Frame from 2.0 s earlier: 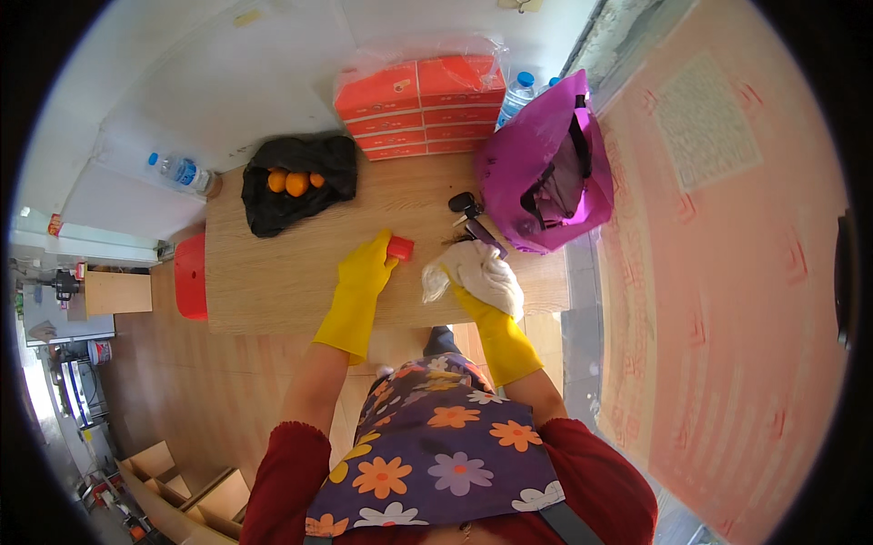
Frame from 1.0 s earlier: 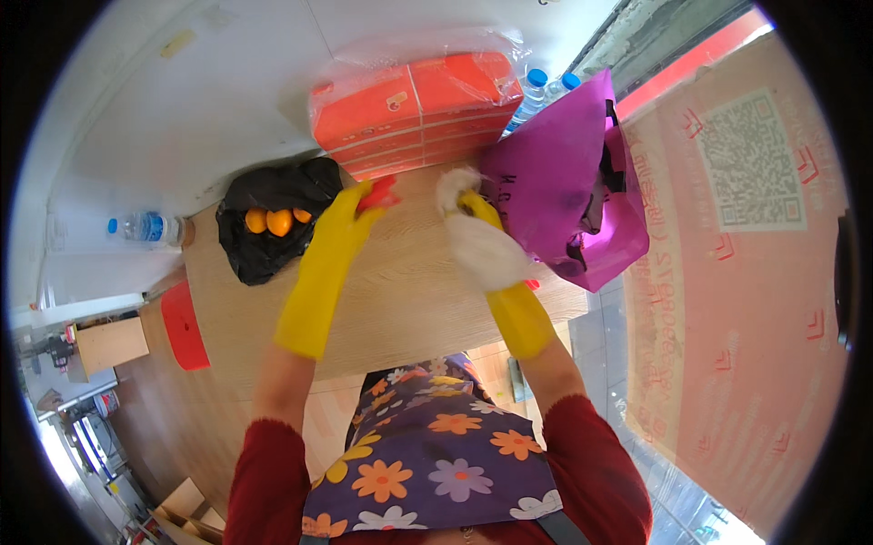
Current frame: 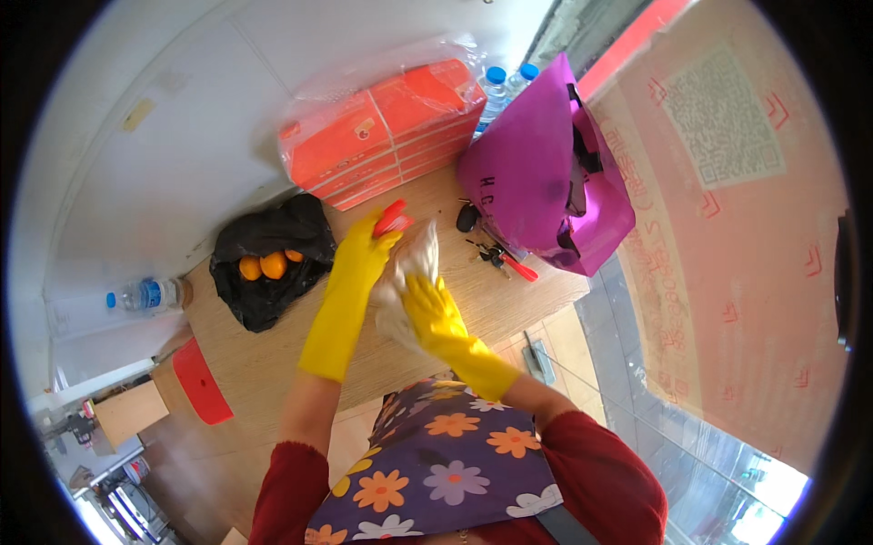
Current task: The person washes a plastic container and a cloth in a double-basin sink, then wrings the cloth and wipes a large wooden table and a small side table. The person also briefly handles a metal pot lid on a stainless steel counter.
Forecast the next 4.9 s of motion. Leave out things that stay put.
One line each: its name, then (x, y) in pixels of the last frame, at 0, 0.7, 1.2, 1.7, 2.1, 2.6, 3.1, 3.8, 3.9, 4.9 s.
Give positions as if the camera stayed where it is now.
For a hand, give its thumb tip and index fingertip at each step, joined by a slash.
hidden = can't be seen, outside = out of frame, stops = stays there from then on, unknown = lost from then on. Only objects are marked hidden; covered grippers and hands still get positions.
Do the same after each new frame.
white cloth: (409, 279) (348, 267) (436, 316) (210, 294) (238, 411) (430, 322) (218, 277) (421, 221) (420, 214) (475, 319)
small red box: (391, 218) (444, 185) stops
black plastic bag of oranges: (271, 262) (277, 255) (288, 244) (280, 253) stops
left hand: (395, 235)/(385, 210) (276, 294)/(231, 298) (322, 270)/(286, 242) (241, 438)/(228, 428) (229, 442)/(217, 429) (274, 436)/(263, 422) (264, 467)/(257, 458) (252, 419)/(249, 406) (258, 417)/(255, 403) (304, 461)/(294, 449)
right hand: (407, 304)/(404, 275) (347, 271)/(340, 239) (414, 320)/(419, 290) (204, 292)/(197, 275) (264, 435)/(250, 428) (406, 335)/(408, 311) (214, 276)/(210, 259) (399, 253)/(398, 231) (409, 236)/(412, 212) (467, 335)/(472, 315)

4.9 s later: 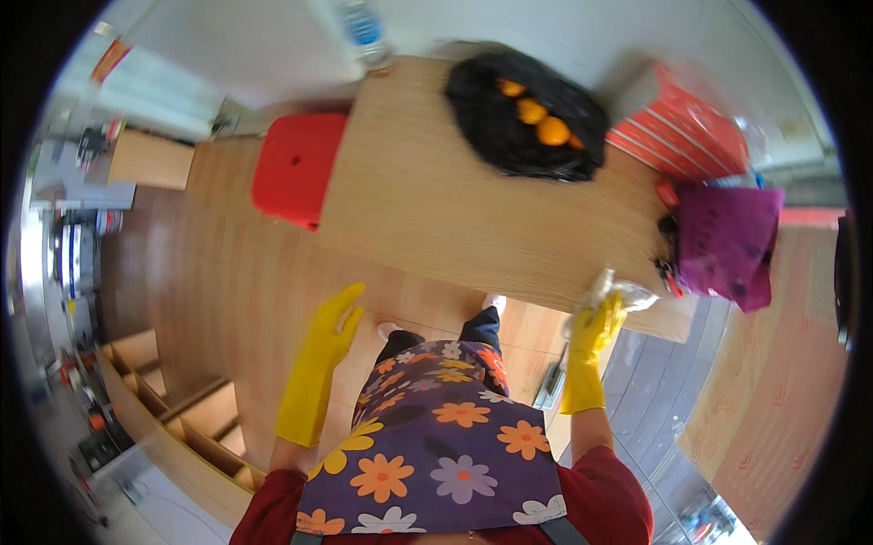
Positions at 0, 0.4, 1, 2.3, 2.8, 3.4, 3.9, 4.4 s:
white cloth: (611, 297) (378, 172) (361, 151) (113, 237) (93, 265) (91, 259) (76, 278) (82, 251)
left hand: (358, 312)/(358, 291) (266, 353)/(261, 338) (248, 333)/(244, 325) (162, 330)/(166, 332) (152, 341)/(155, 341) (122, 320)/(127, 320) (122, 329)/(126, 329) (97, 315)/(98, 314)
right hand: (593, 305)/(612, 292) (374, 185)/(375, 160) (374, 143)/(371, 146) (109, 233)/(109, 238) (91, 257)/(92, 263) (90, 256)/(90, 259) (76, 281)/(78, 281) (82, 250)/(84, 253)

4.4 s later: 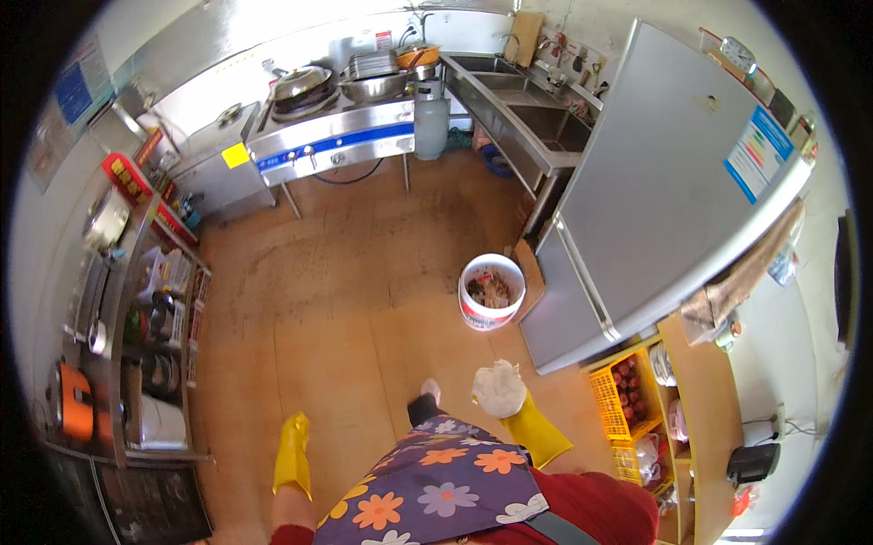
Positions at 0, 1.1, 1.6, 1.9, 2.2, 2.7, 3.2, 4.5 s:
white cloth: (499, 388) (546, 123) (554, 145) (534, 144) (534, 144) hidden hidden hidden
left hand: (297, 414)/(304, 421) (380, 174)/(379, 174) (406, 166)/(405, 167) (415, 152)/(415, 152) (427, 142)/(425, 145) (375, 220)/(374, 229) (308, 137)/(305, 141) (400, 72)/(404, 78)
right hand: (495, 374)/(484, 381) (544, 127)/(543, 123) (549, 149)/(553, 153) (548, 139)/(553, 143) (528, 91)/(529, 92) (429, 116)/(420, 117) (432, 112)/(432, 116) (413, 52)/(406, 45)

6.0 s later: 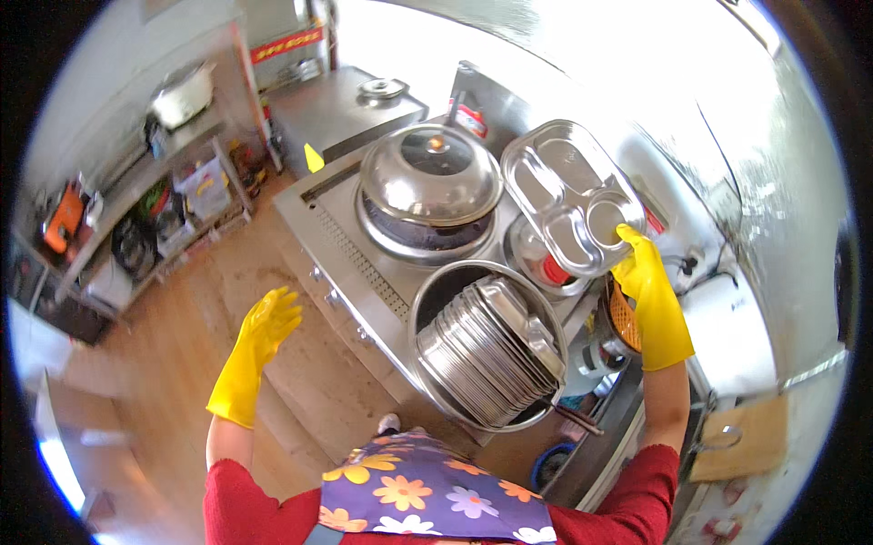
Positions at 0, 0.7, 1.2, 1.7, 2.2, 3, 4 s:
steel compartment tray: (570, 195) (319, 133) (322, 100) (342, 86) (335, 84) stops
left hand: (270, 295)/(285, 289) (196, 339)/(209, 341) (163, 331)/(172, 334) (174, 251)/(181, 258) (206, 219)/(210, 225) (289, 277)/(301, 279) (571, 259)/(590, 249)
right hand: (621, 226)/(616, 222) (356, 137)/(351, 147) (333, 112)/(333, 112) (344, 95)/(347, 100) (286, 162)/(279, 167) (270, 419)/(274, 421) (597, 486)/(583, 470)

